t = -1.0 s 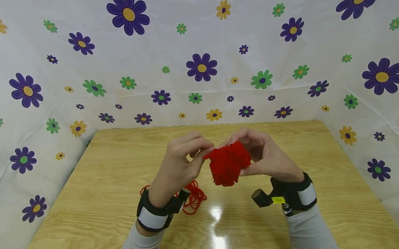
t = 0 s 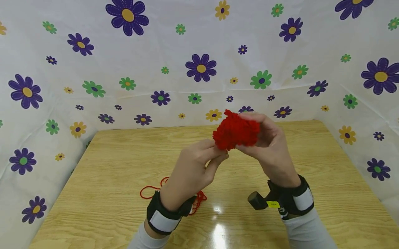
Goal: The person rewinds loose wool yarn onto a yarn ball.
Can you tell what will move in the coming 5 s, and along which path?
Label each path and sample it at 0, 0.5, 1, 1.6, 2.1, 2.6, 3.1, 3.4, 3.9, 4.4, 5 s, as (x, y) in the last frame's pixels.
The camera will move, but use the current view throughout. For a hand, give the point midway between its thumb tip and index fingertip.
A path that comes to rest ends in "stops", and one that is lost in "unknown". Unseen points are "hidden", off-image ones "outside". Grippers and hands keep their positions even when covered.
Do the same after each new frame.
red yarn ball: (236, 131) (229, 137) (226, 156) (224, 166) (222, 170) (221, 154) (225, 137) (229, 131) (240, 128) (228, 142) (218, 165)
loose red yarn: (197, 199) (195, 199) (194, 196) (193, 195) (192, 195) (194, 196) (198, 197) (200, 199) (200, 197) (196, 197) (190, 194)
left hand: (220, 154) (211, 156) (206, 149) (204, 148) stops
right hand: (229, 130) (222, 135) (217, 151) (219, 159) (215, 163) (211, 152) (218, 137) (224, 130) (233, 125) (223, 135) (210, 158)

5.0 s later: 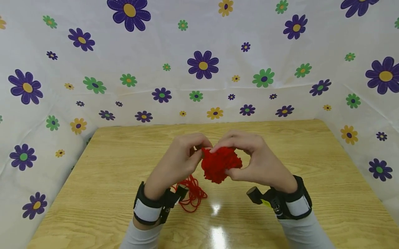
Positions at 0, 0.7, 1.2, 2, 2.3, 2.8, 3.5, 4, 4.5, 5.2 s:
red yarn ball: (220, 164) (222, 155) (225, 130) (236, 121) (240, 117) (244, 116) (257, 110) (240, 142) (225, 165) (228, 146)
loose red yarn: (191, 192) (194, 192) (198, 197) (162, 183) (161, 182) (163, 181) (196, 201) (189, 189) stops
left hand: (202, 150) (203, 149) (218, 158) (226, 171) (226, 180) (221, 187) (199, 174) (189, 149) (174, 126) (188, 143)
right hand: (212, 157) (212, 151) (218, 129) (231, 118) (235, 114) (239, 112) (254, 106) (232, 131) (215, 157) (219, 143)

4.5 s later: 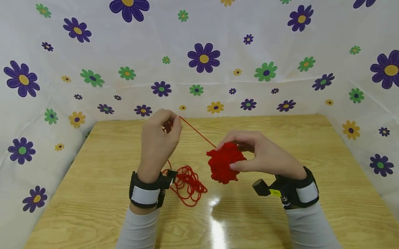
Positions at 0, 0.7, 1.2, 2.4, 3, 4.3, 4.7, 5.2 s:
red yarn ball: (226, 163) (229, 142) (234, 128) (239, 119) (222, 156) (224, 151) (223, 137) (225, 126)
loose red yarn: (188, 184) (190, 184) (196, 189) (198, 191) (191, 191) (192, 189) (193, 191) (195, 194)
left hand: (174, 122) (189, 140) (207, 154) (215, 155) (205, 150) (205, 150) (209, 152) (213, 154)
right hand: (216, 154) (220, 139) (228, 126) (239, 119) (220, 146) (217, 147) (219, 135) (225, 125)

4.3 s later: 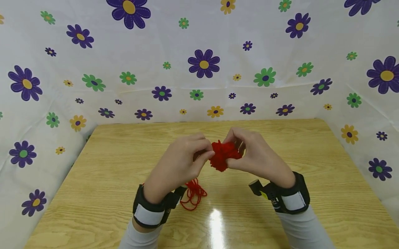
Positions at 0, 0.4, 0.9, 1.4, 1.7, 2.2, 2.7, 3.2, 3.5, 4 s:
red yarn ball: (224, 155) (223, 141) (226, 130) (231, 125) (231, 129) (223, 146) (216, 165) (216, 167) (217, 171) (221, 165)
left hand: (206, 154) (210, 156) (214, 158) (214, 157) (210, 155) (206, 149) (203, 149) (203, 151) (203, 151) (203, 154)
right hand: (218, 151) (219, 140) (225, 129) (233, 126) (233, 128) (224, 139) (217, 156) (213, 160) (213, 161) (216, 157)

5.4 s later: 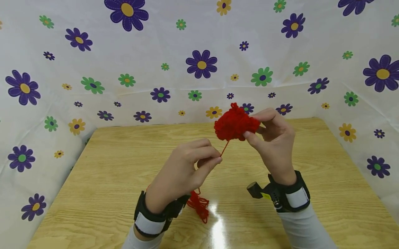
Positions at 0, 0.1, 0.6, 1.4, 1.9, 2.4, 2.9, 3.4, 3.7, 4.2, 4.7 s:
red yarn ball: (236, 124) (236, 124) (229, 135) (222, 150) (220, 162) (224, 159) (220, 157) (218, 152) (221, 147) (228, 134) (229, 134)
left hand: (213, 160) (213, 160) (213, 156) (203, 154) (201, 152) (202, 152) (203, 152) (202, 149) (203, 147) (209, 153) (210, 154)
right hand: (238, 124) (239, 124) (233, 132) (220, 139) (211, 156) (215, 154) (208, 150) (205, 148) (208, 144) (219, 132) (223, 130)

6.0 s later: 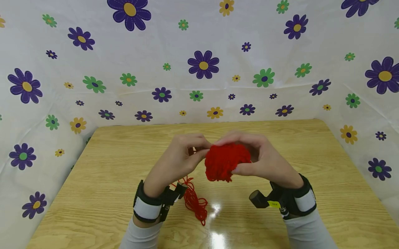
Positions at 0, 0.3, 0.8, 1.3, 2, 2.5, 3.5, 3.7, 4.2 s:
red yarn ball: (227, 161) (223, 166) (223, 163) (224, 163) (231, 157) (236, 142) (238, 134) (239, 128) (235, 124)
left hand: (205, 151) (204, 149) (204, 148) (202, 147) (206, 144) (211, 148) (216, 150) (218, 152) (219, 156)
right hand: (216, 153) (212, 157) (211, 158) (212, 159) (222, 151) (228, 138) (233, 130) (234, 126) (231, 126)

